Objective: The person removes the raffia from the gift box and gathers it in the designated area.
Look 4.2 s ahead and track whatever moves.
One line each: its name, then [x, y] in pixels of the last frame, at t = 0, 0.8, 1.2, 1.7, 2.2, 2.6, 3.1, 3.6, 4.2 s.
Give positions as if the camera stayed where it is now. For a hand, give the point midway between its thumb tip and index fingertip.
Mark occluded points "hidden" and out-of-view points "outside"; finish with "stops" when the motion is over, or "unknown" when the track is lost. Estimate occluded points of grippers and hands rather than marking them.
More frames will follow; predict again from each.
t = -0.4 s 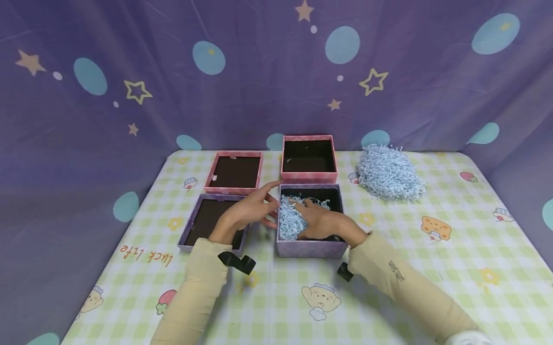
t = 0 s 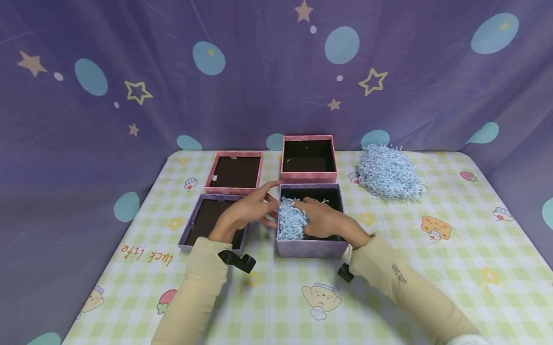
bunch of light blue shredded paper raffia: [295, 218] [306, 206] [321, 191] [354, 179] [384, 183] [396, 202] [410, 225] [419, 233] hidden
right hand: [293, 215] [313, 184] [332, 168] [366, 159] [394, 163] [402, 181] [414, 200] [420, 208] unknown

